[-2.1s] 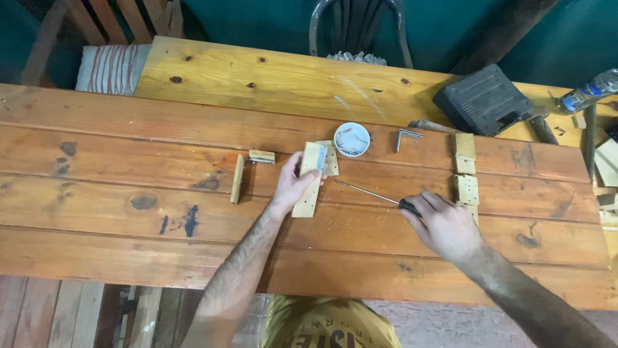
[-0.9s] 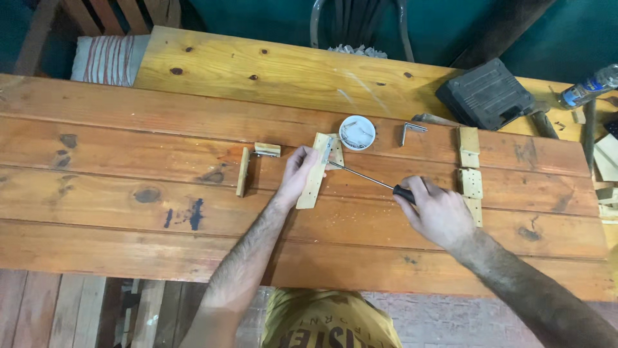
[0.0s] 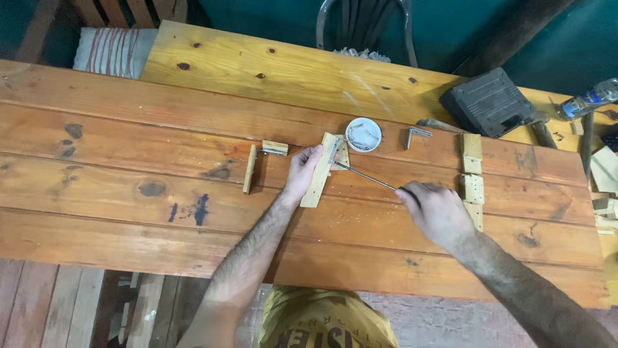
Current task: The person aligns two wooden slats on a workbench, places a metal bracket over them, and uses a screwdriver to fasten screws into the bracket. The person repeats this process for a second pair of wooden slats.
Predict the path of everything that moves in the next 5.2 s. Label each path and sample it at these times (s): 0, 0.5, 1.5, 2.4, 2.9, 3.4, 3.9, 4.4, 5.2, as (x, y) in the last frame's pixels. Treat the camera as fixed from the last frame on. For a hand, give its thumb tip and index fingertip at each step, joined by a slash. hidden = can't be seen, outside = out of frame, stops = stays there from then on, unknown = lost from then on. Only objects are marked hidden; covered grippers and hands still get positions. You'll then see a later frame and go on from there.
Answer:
right hand: (401, 194)/(408, 198) (398, 195)/(402, 199) (396, 189)/(406, 208) (405, 194)/(405, 186) (398, 197)/(399, 193) (402, 200)/(405, 195) (408, 196)/(410, 198) (395, 214)/(406, 194) (405, 206)/(409, 190)

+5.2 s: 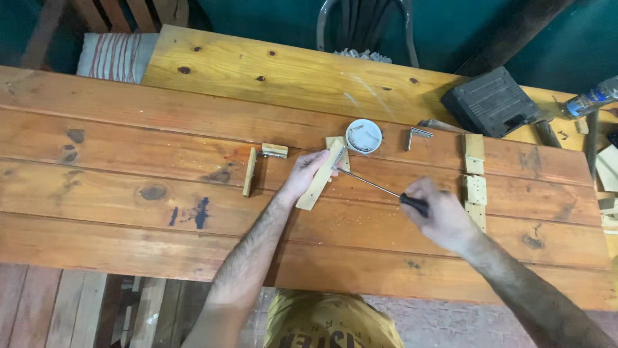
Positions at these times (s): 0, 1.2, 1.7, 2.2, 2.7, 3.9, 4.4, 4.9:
left hand: (330, 150)/(334, 162) (333, 154)/(336, 152) (330, 153)/(335, 154) (330, 153)/(336, 151) stops
right hand: (406, 208)/(410, 192) (402, 206)/(406, 207) (403, 209)/(407, 205) (396, 203)/(395, 203) (396, 205)/(399, 199) (386, 208)/(393, 194) (396, 200)/(393, 202) (407, 199)/(399, 191)

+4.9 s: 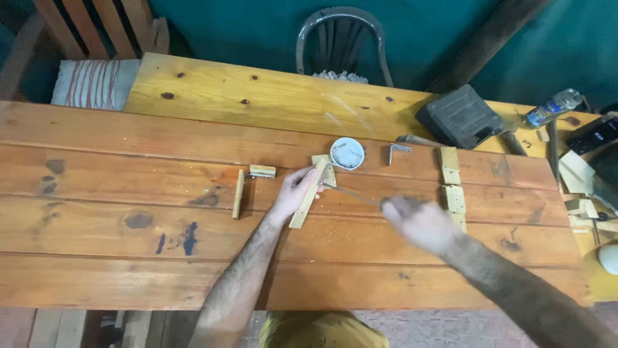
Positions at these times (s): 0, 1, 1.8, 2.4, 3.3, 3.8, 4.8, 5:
left hand: (317, 171)/(320, 166) (318, 173)/(322, 169) (316, 173)/(320, 169) (317, 172)/(324, 173) (320, 173)/(326, 181) (320, 171)/(324, 183) (322, 171)/(324, 189) (319, 172)/(323, 188)
right hand: (394, 211)/(386, 205) (384, 219)/(393, 217) (384, 217)/(388, 214) (385, 213)/(396, 212) (398, 212)/(394, 207) (381, 222)/(389, 205) (393, 210)/(399, 215) (385, 214)/(394, 208)

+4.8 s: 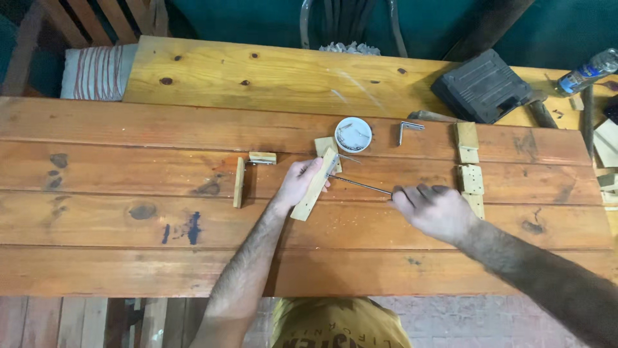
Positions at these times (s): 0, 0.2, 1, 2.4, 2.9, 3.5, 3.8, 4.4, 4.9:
screwdriver with black and green handle: (384, 191) (383, 192) (383, 192) (382, 182) (379, 177) (383, 181) (380, 180) (382, 184) (384, 185)
left hand: (324, 156)/(328, 175) (321, 157)/(326, 174) (322, 157)/(326, 174) (319, 150)/(324, 165) (315, 151)/(321, 164) (318, 153)/(325, 166) (316, 151)/(322, 161) stops
right hand: (400, 196)/(407, 202) (392, 200)/(402, 194) (394, 202)/(394, 187) (397, 189)/(403, 190) (388, 188)/(393, 178) (391, 185)/(397, 188) (391, 196)/(392, 178) (390, 187)/(396, 198) (391, 193)/(397, 191)

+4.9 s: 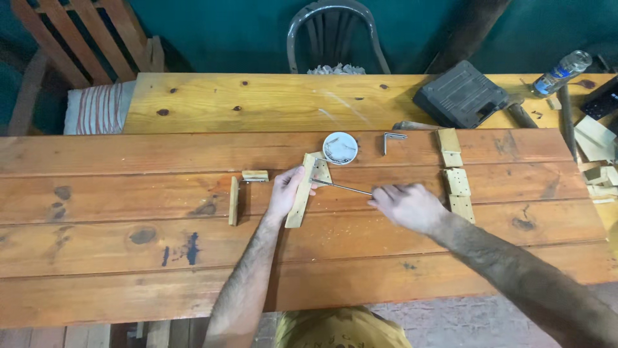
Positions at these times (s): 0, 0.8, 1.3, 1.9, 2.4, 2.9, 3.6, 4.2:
screwdriver with black and green handle: (367, 193) (381, 190) (366, 192) (371, 188) (373, 183) (369, 184) (357, 190) (371, 204)
long wooden slat with metal bracket: (301, 191) (300, 190) (301, 193) (299, 198) (308, 214) (322, 232) stops
left hand: (304, 167)/(312, 175) (294, 165)/(308, 169) (291, 165)/(304, 169) (286, 165)/(308, 170) (309, 185)/(305, 173) (328, 197)/(329, 190) stops
right hand: (374, 201)/(380, 199) (386, 198)/(389, 188) (370, 203)/(377, 194) (370, 204)/(378, 197) (371, 204)/(379, 198) (373, 200)/(381, 197) (377, 198)/(384, 195) (359, 171)/(359, 167)

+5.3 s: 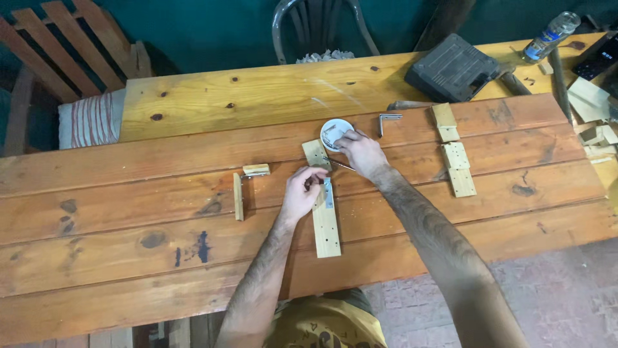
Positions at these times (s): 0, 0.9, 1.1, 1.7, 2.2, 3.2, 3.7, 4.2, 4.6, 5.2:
short drilled wooden slat: (316, 156) (316, 156) (317, 157) (301, 162) (308, 178) (307, 171) stops
small metal screw: hidden (342, 152) (341, 169) (335, 175) (332, 176) (333, 179) (327, 184) (326, 185) (322, 186) (317, 185)
left hand: (317, 182)/(327, 174) (317, 164)/(298, 141) (321, 166)/(302, 141) (302, 165)/(291, 149) (313, 185)/(309, 170) (318, 182)/(307, 163) stops
right hand: (339, 148)/(338, 147) (344, 158)/(341, 154) (347, 173)/(339, 170) (329, 183)/(332, 168) (324, 185)/(331, 169) (331, 183)/(330, 175) (330, 184)/(325, 179) (328, 187)/(326, 182) (326, 188)/(324, 183) (321, 186)/(317, 183)

